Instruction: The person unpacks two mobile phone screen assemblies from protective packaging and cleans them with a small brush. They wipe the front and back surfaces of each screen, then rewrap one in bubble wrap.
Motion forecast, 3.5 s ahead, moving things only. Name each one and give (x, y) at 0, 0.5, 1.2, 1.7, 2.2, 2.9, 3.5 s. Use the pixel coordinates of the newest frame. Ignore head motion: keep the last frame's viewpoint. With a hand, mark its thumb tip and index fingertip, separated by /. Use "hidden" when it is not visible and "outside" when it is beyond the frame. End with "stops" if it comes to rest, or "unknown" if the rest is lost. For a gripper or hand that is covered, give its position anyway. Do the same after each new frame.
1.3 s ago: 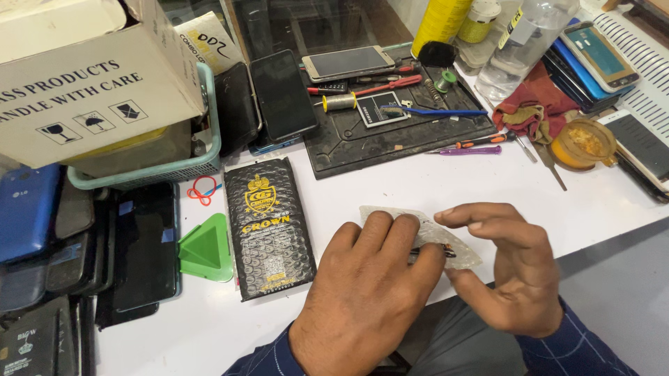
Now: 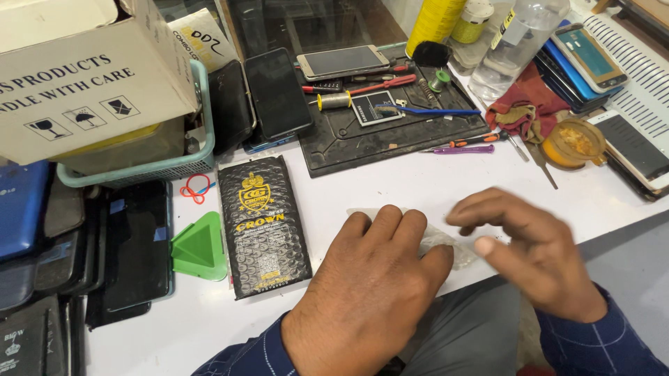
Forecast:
phone screen in clear bubble wrap: (408, 242) (406, 242) (408, 240) (413, 223) (318, 201) (274, 218) (279, 221)
left hand: (422, 281)/(430, 262) (425, 285)/(425, 272) (421, 271)/(438, 249) (400, 236)/(400, 218) (245, 176)/(229, 143) (139, 173)/(78, 138) (37, 71)/outside
right hand: (481, 247)/(460, 219) (458, 247)/(462, 243) (476, 257)/(450, 210) (434, 233)/(433, 210) (355, 188)/(347, 181) (288, 179)/(308, 166) (172, 100)/outside

